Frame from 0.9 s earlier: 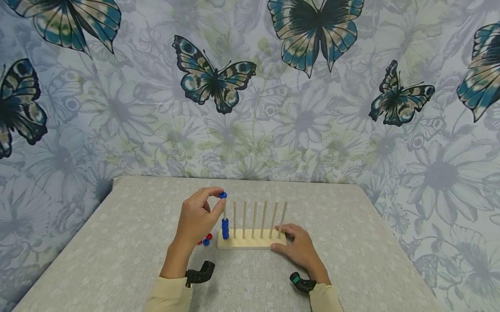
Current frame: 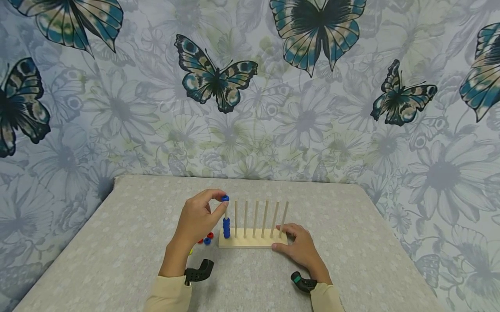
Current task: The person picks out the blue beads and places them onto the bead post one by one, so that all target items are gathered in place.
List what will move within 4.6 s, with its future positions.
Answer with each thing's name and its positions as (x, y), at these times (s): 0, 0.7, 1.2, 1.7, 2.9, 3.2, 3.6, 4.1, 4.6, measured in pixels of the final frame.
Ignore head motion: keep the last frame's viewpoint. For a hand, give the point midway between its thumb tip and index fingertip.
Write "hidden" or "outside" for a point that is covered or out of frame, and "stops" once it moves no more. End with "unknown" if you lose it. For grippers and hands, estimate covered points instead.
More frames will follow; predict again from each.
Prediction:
blue bead: (225, 198) (226, 200) (226, 215) stops
left hand: (221, 199) (221, 201) (221, 200) (218, 196) (202, 217) (201, 225) (198, 231) (203, 237) (202, 239)

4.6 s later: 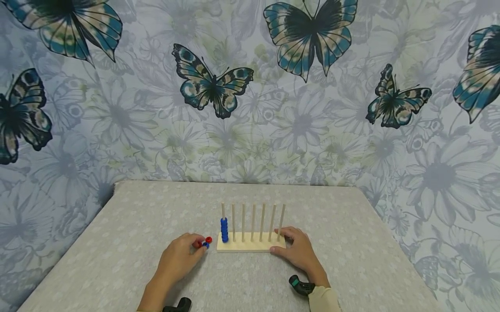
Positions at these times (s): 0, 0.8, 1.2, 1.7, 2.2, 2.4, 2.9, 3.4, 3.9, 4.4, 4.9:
blue bead: (206, 245) (206, 245) (206, 245) (206, 245) (206, 245) (206, 245) (206, 246) (206, 244) (205, 239) (204, 235) (202, 229)
left hand: (200, 245) (199, 245) (200, 245) (200, 245) (200, 246) (200, 246) (200, 247) (200, 246) (198, 240) (198, 236) (197, 231)

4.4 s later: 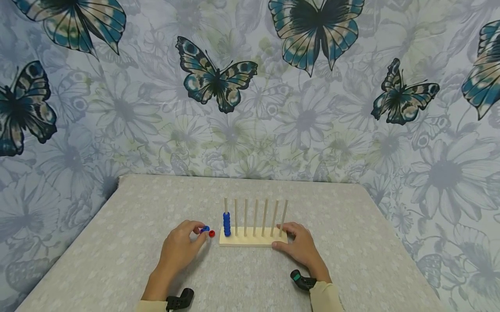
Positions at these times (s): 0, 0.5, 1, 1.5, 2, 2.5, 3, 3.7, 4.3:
blue bead: (206, 229) (205, 222) (207, 211) (209, 203) (214, 197) (220, 195) (224, 196) (225, 198) (227, 206)
left hand: (200, 230) (199, 224) (201, 213) (204, 206) (208, 200) (214, 197) (218, 197) stops

